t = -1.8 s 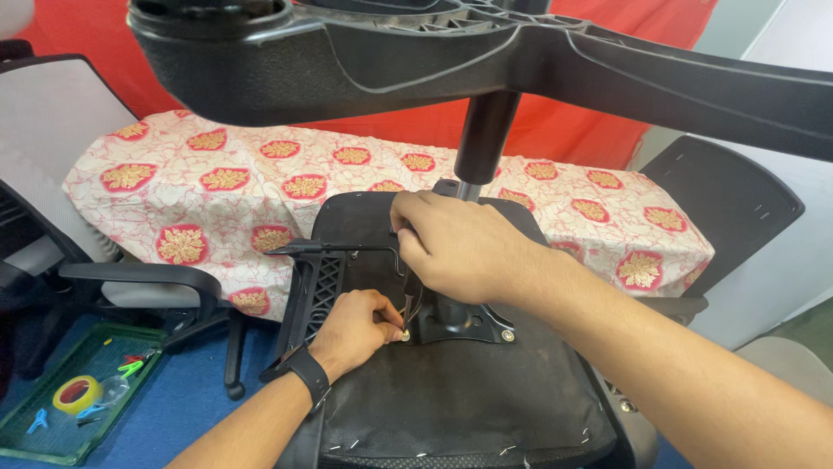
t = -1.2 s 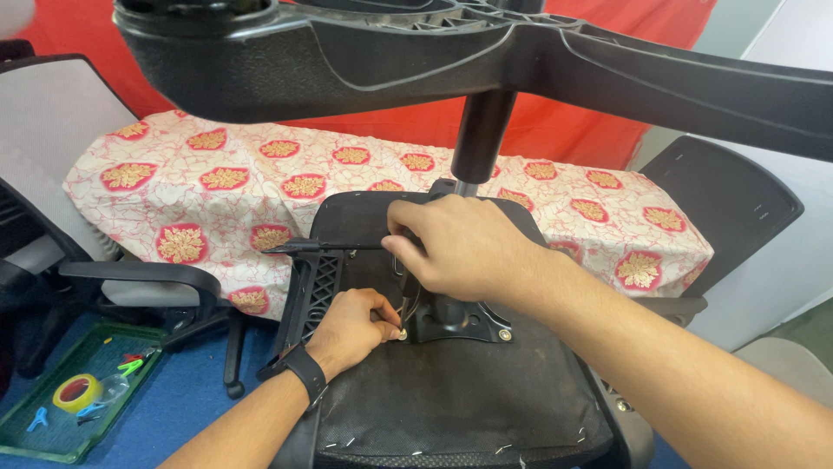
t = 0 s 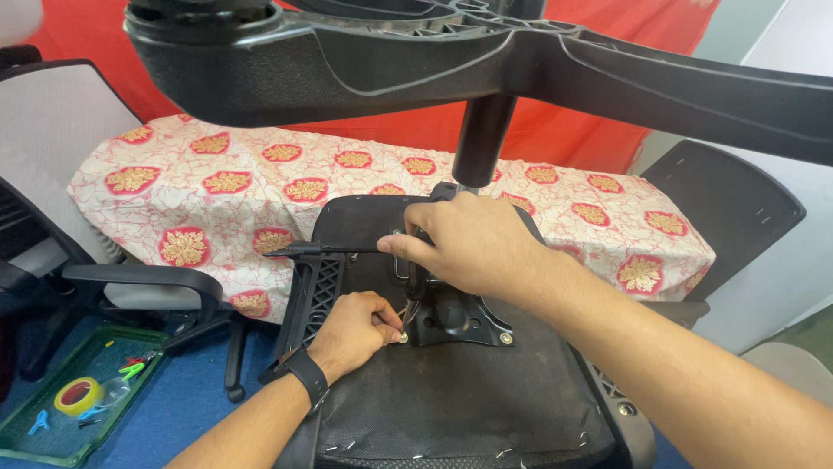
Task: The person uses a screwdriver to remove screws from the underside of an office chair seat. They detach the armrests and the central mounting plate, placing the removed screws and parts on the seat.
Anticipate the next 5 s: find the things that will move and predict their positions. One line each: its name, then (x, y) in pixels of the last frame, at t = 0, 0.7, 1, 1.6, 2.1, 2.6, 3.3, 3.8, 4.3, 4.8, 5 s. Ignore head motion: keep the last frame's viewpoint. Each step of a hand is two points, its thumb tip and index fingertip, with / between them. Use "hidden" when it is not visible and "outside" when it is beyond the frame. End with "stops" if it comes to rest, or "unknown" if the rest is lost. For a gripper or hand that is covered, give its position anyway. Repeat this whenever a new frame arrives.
right hand: (393, 246)/(427, 243) (404, 242)/(407, 231) (380, 261)/(416, 253) (381, 263)/(414, 257) (395, 247)/(411, 244) (390, 261)/(421, 248) (407, 248)/(411, 234) (397, 251)/(398, 233) (398, 246)/(402, 231) (400, 247)/(399, 228) (389, 260)/(407, 243)

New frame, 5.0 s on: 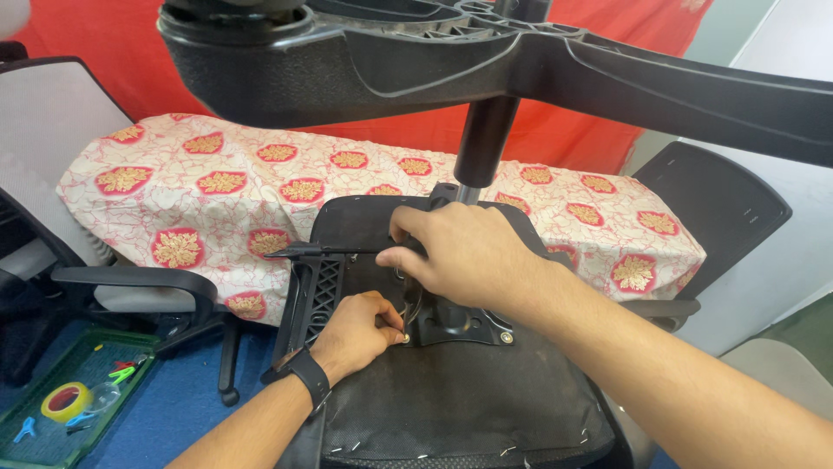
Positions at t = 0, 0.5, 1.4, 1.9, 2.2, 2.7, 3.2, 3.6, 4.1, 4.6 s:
black-handled screwdriver: (411, 285) (414, 285) (411, 290) (408, 299) (404, 288) (390, 286) (392, 287) (411, 289) (416, 292) (399, 290)
right hand: (392, 259)/(410, 242) (392, 262)/(422, 255) (387, 257)/(408, 252) (394, 254)/(403, 255) (400, 247)/(411, 230) (385, 247)/(396, 235) (391, 252)/(396, 234) (402, 244)/(426, 246) (413, 254)/(420, 235) (397, 238)/(409, 230)

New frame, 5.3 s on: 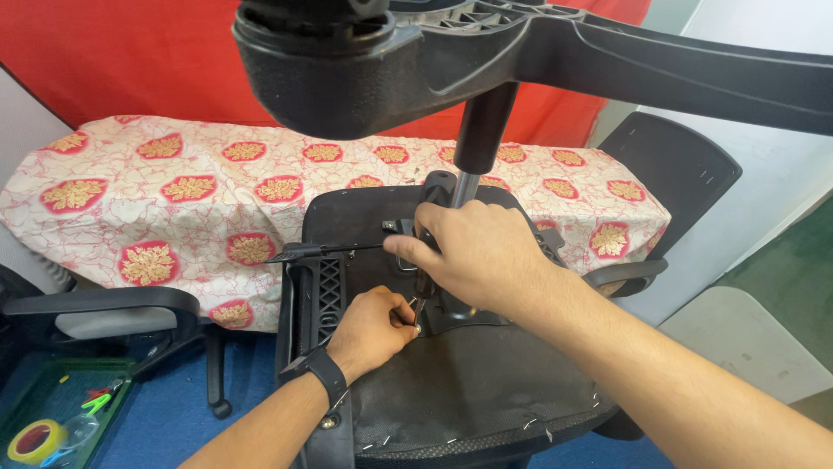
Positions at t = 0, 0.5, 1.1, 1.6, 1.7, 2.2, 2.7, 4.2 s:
right hand: (408, 248)/(443, 251) (406, 241)/(430, 244) (415, 244)/(412, 225) (423, 244)/(418, 226) (424, 247)/(412, 230) (393, 248)/(412, 229) (418, 233)/(424, 221) (419, 250)/(440, 231)

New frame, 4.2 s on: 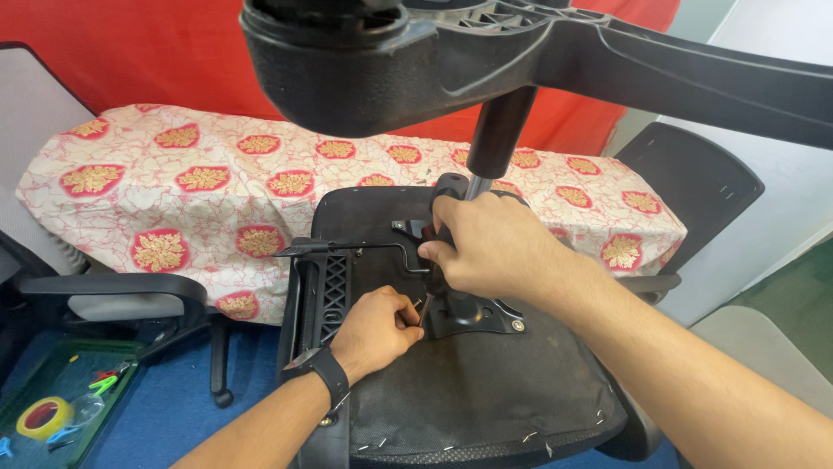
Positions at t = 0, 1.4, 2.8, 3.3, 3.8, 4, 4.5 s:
black-handled screwdriver: (436, 275) (427, 264) (400, 264) (401, 266) (424, 257) (485, 260) (565, 283)
left hand: (421, 334)/(413, 326) (417, 337)/(411, 332) (398, 328)/(408, 317) (399, 326)/(406, 318) (401, 324)/(408, 317) (404, 323)/(407, 316) (499, 342)/(508, 318)
right hand: (426, 252)/(448, 233) (403, 227)/(405, 229) (398, 198)/(396, 211) (390, 252)/(408, 237) (414, 247)/(438, 239) (489, 231)/(497, 218) (566, 264)/(574, 245)

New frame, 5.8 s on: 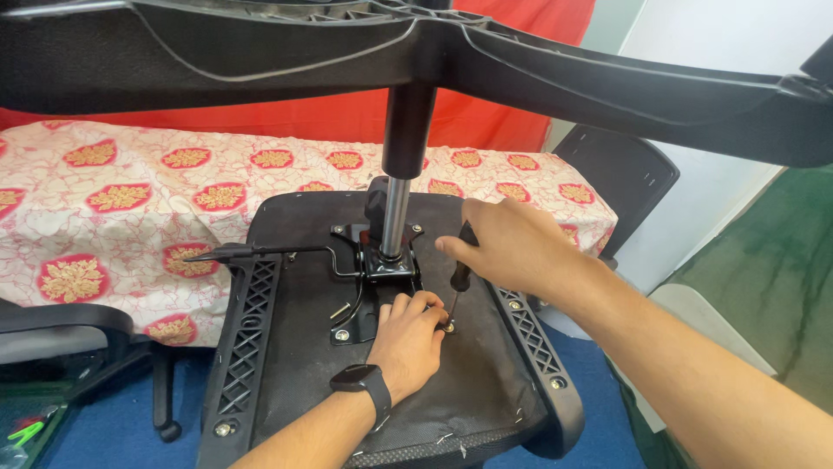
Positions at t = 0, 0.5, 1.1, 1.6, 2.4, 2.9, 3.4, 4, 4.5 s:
black-handled screwdriver: (461, 274) (464, 266) (467, 267) (470, 272) (456, 307) (473, 329) (455, 336) (472, 338) (486, 339)
left hand: (440, 336)/(444, 324) (440, 336)/(444, 324) (442, 338)/(446, 322) (437, 337)/(442, 322) (307, 332)/(282, 309) (311, 336)/(281, 316) (321, 349)/(289, 332) (365, 369)/(328, 355) (405, 371)/(350, 362)
right hand: (446, 246)/(480, 236) (457, 240)/(482, 244) (464, 238)/(476, 236) (464, 247)/(504, 258) (485, 323)/(466, 318) (452, 374)/(459, 357) (431, 382)/(449, 376) (449, 381)/(471, 378) (462, 379)/(491, 378)

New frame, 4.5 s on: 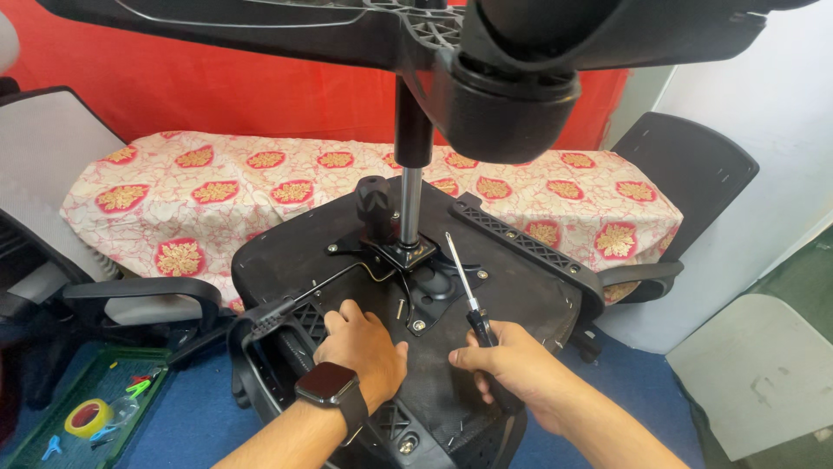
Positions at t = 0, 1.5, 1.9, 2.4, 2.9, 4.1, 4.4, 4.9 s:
black-handled screwdriver: (476, 320) (450, 278) (456, 283) (452, 306) (435, 331) (332, 345) (324, 351) (333, 351)
black office chair with star base: (411, 276) (410, 282) (410, 282) (410, 282) (410, 282) (394, 286) stops
small brass screw: (400, 310) hidden hidden hidden (420, 368) hidden hidden hidden
left hand: (406, 350)/(357, 337) (419, 318)/(412, 312) (419, 316)/(408, 304) (434, 352)/(422, 350) (376, 380)/(369, 401) (328, 371)/(339, 378) (328, 370)/(339, 378) (330, 366)/(347, 375)
right hand: (451, 357)/(479, 358) (431, 309)/(446, 316) (435, 308)/(449, 317) (432, 337)/(439, 340) (432, 363)/(429, 362) (338, 374)/(342, 361) (337, 376)/(341, 360) (326, 389)/(357, 356)

